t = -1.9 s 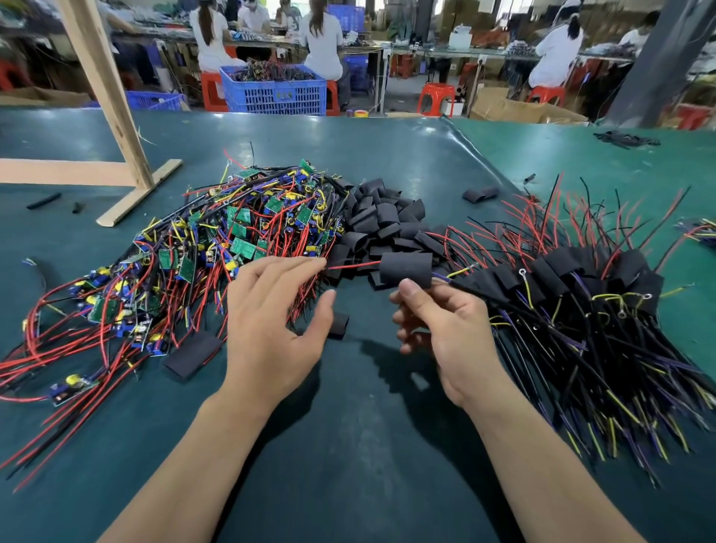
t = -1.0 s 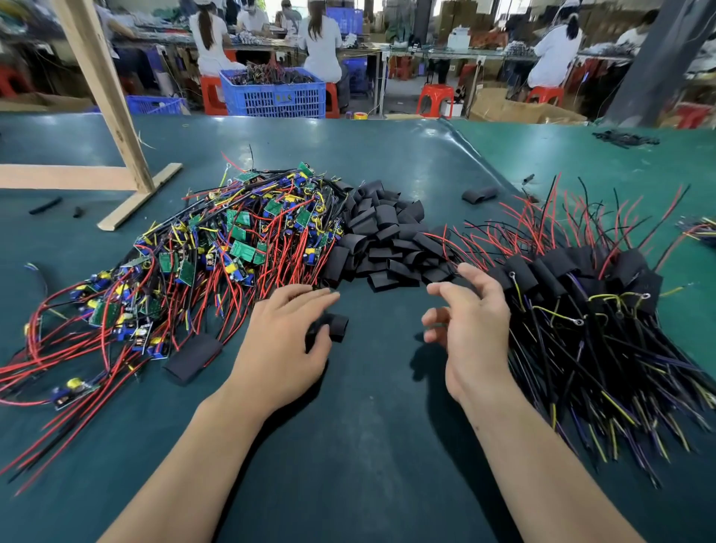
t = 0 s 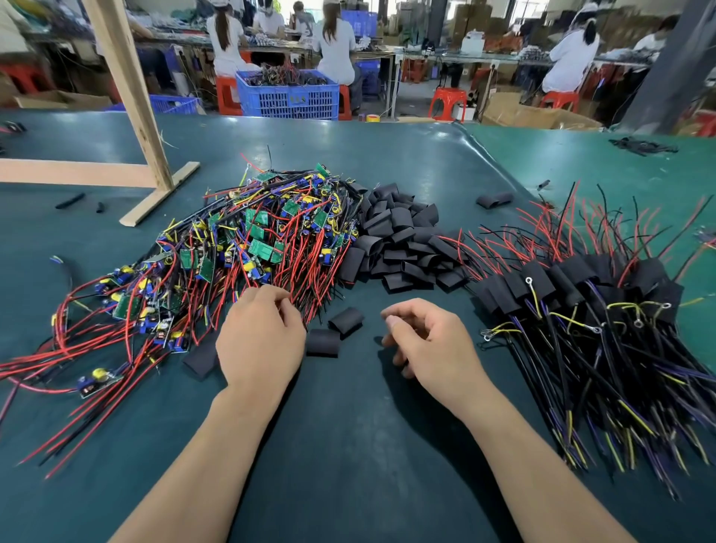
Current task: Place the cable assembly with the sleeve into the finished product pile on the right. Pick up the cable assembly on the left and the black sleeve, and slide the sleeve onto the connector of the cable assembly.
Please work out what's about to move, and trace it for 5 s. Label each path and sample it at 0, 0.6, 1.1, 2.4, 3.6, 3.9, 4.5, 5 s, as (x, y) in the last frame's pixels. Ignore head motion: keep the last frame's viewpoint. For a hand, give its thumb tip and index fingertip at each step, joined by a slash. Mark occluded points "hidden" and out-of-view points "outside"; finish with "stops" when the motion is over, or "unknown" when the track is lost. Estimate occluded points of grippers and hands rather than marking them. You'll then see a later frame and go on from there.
circuit board cable assembly: (253, 270) (253, 270) (253, 259) (384, 280) (391, 292) (462, 272) (443, 278) (510, 268)
black sleeve: (347, 321) (347, 321) (347, 321) hidden hidden (330, 300) (345, 297) (357, 294)
left hand: (280, 298)/(283, 293) (277, 303)/(278, 306) (263, 247)/(253, 248) (383, 273)/(380, 248) (363, 306)/(375, 315) (341, 290)/(342, 278) (348, 318)/(348, 296) (361, 304)/(354, 275)
right hand: (392, 320)/(380, 319) (396, 316)/(385, 318) (394, 318)/(383, 320) (422, 279)/(396, 286) (414, 286)/(393, 271) (478, 260)/(465, 261) (461, 270)/(452, 263) (481, 259)/(499, 244)

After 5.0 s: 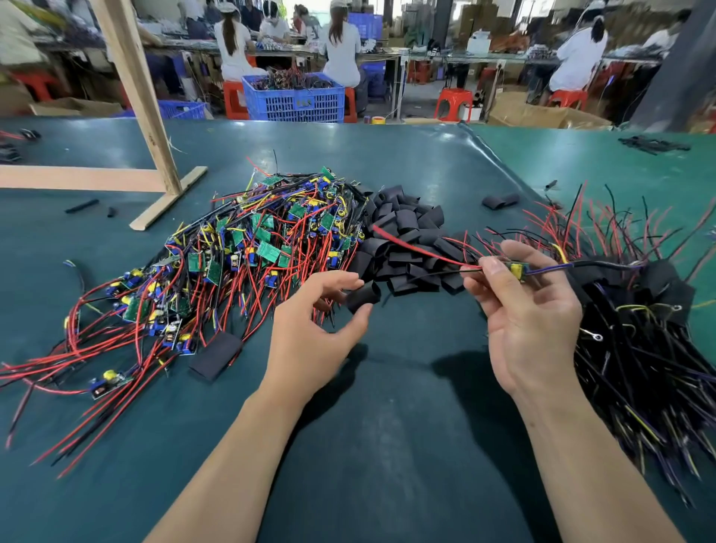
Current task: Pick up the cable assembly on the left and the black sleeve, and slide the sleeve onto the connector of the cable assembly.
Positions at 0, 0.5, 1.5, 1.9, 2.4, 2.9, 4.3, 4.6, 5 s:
circuit board cable assembly: (515, 271) (523, 272) (492, 286) (498, 279) (414, 307) (412, 303) (408, 308) (402, 316) (404, 320)
black sleeve: (361, 297) (365, 299) (351, 290) (364, 305) (387, 317) (391, 317) (394, 312) (398, 318) (402, 322)
left hand: (365, 307)/(359, 278) (368, 311)/(361, 283) (359, 296)/(345, 276) (368, 319)/(370, 288) (391, 327)/(386, 298) (394, 329)/(390, 297) (389, 327)/(380, 288) (398, 339)/(386, 292) (412, 348)/(396, 296)
right hand: (486, 262)/(504, 247) (488, 264)/(512, 251) (463, 281)/(476, 271) (469, 276)/(481, 263) (430, 287)/(405, 289) (424, 291)/(421, 291) (423, 305)/(416, 299) (418, 304)/(405, 302) (418, 293)/(393, 289)

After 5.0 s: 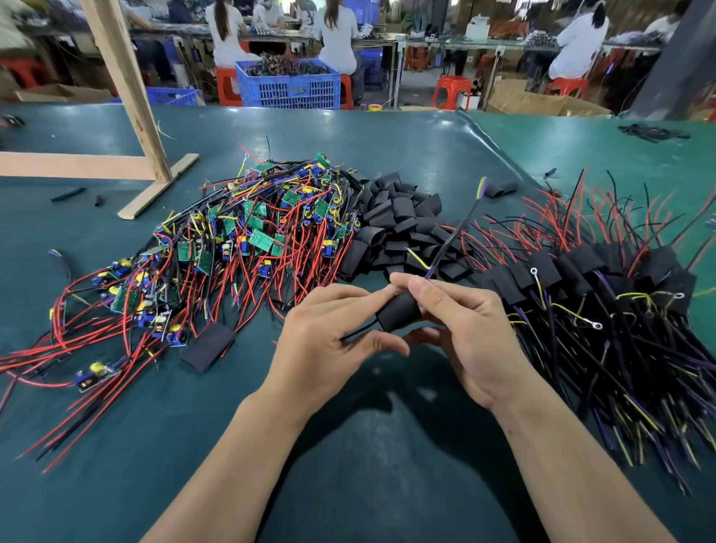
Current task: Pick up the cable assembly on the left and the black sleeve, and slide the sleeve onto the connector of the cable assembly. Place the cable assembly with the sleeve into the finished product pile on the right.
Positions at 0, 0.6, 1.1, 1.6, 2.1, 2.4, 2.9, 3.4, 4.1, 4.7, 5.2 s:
circuit board cable assembly: (401, 309) (387, 293) (388, 298) (384, 308) (386, 303) (391, 306) (389, 309) (395, 313) (587, 247) stops
black sleeve: (398, 311) (385, 294) (386, 299) (382, 309) (383, 304) (388, 307) (387, 310) (394, 313) (587, 245) stops
left hand: (409, 337)/(392, 284) (395, 311)/(376, 273) (392, 314)/(378, 274) (394, 330)/(382, 276) (394, 313)/(388, 280) (397, 316)/(391, 281) (402, 317)/(397, 275) (412, 328)/(399, 279) (367, 284)/(368, 279) (323, 298)/(314, 285) (306, 289)/(288, 272)
right hand: (415, 280)/(389, 277) (428, 263)/(399, 288) (416, 266)/(393, 288) (392, 289)/(386, 298) (410, 275)/(402, 291) (408, 282)/(406, 284) (406, 288)/(400, 289) (402, 281)/(407, 329) (571, 250)/(547, 249) (504, 259)/(493, 262) (465, 268)/(456, 273)

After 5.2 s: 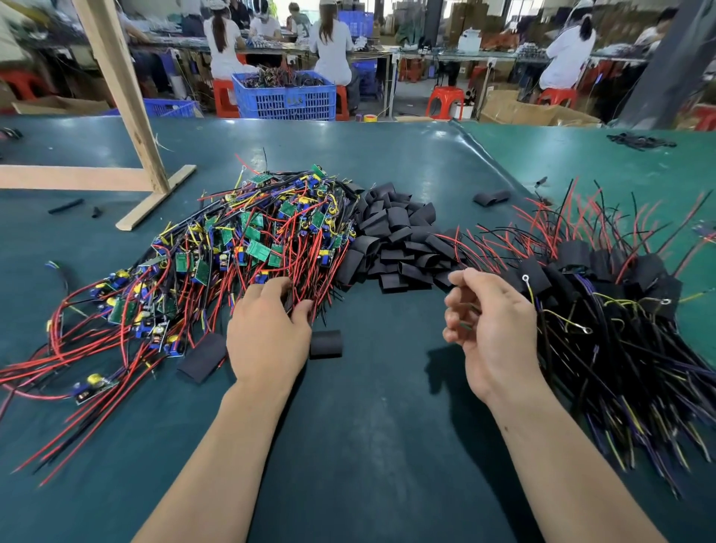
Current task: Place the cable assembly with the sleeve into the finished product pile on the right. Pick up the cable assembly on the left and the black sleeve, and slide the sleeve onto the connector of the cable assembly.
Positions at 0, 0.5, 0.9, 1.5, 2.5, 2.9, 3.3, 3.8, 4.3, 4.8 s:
circuit board cable assembly: (258, 251) (258, 251) (258, 251) (254, 250) (385, 323) (401, 295) (466, 262) (470, 263) (457, 267) (483, 268)
black sleeve: (326, 344) (326, 344) (326, 344) (326, 344) (326, 344) (326, 344) (326, 344) (336, 340) (320, 295) (276, 283)
left hand: (303, 298)/(285, 282) (284, 295)/(280, 275) (264, 273)/(267, 276) (253, 264)/(253, 256) (378, 309)/(395, 292) (349, 300)/(336, 292) (337, 328)/(328, 307) (352, 343)/(349, 312) (333, 300)/(321, 276) (291, 277)/(281, 269)
right hand: (459, 276)/(450, 281) (444, 279)/(433, 289) (440, 282)/(430, 293) (426, 291)/(415, 302) (395, 298)/(374, 304) (413, 294)/(405, 277) (463, 273)/(475, 251) (468, 267)/(479, 257) (458, 273)/(465, 256) (481, 255)/(495, 242)

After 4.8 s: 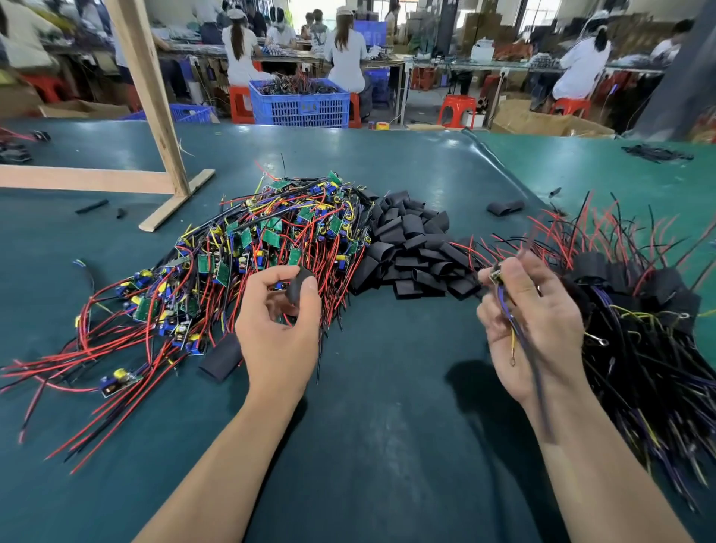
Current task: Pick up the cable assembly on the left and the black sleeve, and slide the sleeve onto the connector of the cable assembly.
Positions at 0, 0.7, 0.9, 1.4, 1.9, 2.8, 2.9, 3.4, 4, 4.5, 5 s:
circuit board cable assembly: (500, 278) (454, 275) (475, 295) (489, 315) (508, 301) (492, 322) (486, 324) (464, 332) (467, 330) (486, 327) (472, 317)
black sleeve: (300, 287) (350, 305) (358, 307) (363, 309) (358, 304) (357, 295) (354, 291) (343, 290) (346, 294) (383, 345) (388, 345)
left hand: (310, 281)/(301, 273) (360, 309)/(348, 291) (372, 318)/(354, 300) (362, 319)/(357, 302) (350, 308)/(353, 295) (354, 305)/(353, 291) (350, 305)/(350, 289) (346, 305)/(333, 291) (353, 310)/(342, 290) (382, 356)/(402, 331) (396, 370)/(392, 331)
right hand: (498, 265)/(511, 252) (470, 279)/(434, 269) (470, 277)/(451, 291) (494, 260)/(442, 287) (510, 259)/(487, 298) (493, 263)/(464, 323) (485, 264)/(458, 325) (458, 275)/(442, 338) (459, 273)/(449, 337) (482, 264)/(467, 331) (461, 280)/(474, 306)

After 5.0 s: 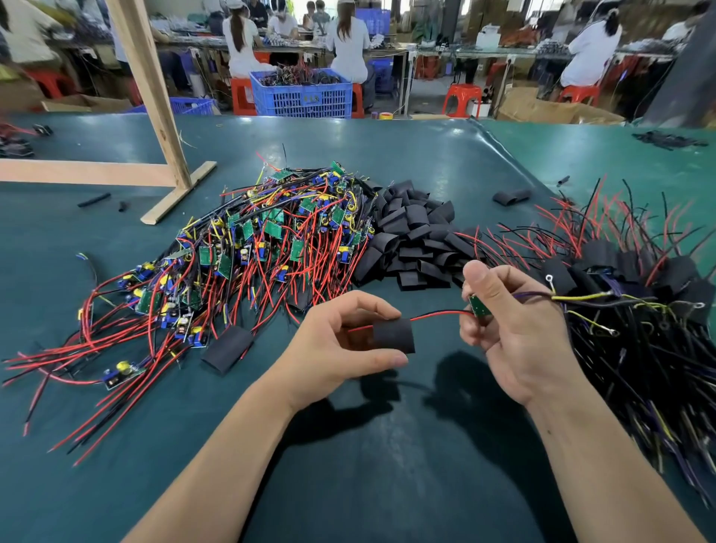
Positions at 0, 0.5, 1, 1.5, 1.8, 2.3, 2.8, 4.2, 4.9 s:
circuit board cable assembly: (479, 307) (459, 296) (456, 297) (451, 289) (425, 297) (425, 298) (420, 303) (400, 312) (395, 321)
black sleeve: (393, 336) (383, 316) (379, 337) (364, 340) (374, 328) (359, 334) (358, 343) (379, 325) (378, 334)
left hand: (401, 362)/(397, 322) (389, 336)/(386, 308) (381, 331)/(396, 315) (401, 350)/(392, 303) (408, 350)/(397, 296) (393, 344)/(381, 318) (377, 364)/(368, 320) (391, 338)/(396, 300) (405, 354)/(395, 316)
right hand: (468, 270)/(482, 296) (463, 273)/(446, 286) (435, 304)/(445, 282) (455, 287)/(446, 272) (429, 306)/(437, 284) (428, 306)/(440, 287) (419, 309)/(432, 296) (408, 323)/(409, 303) (400, 335)/(402, 313)

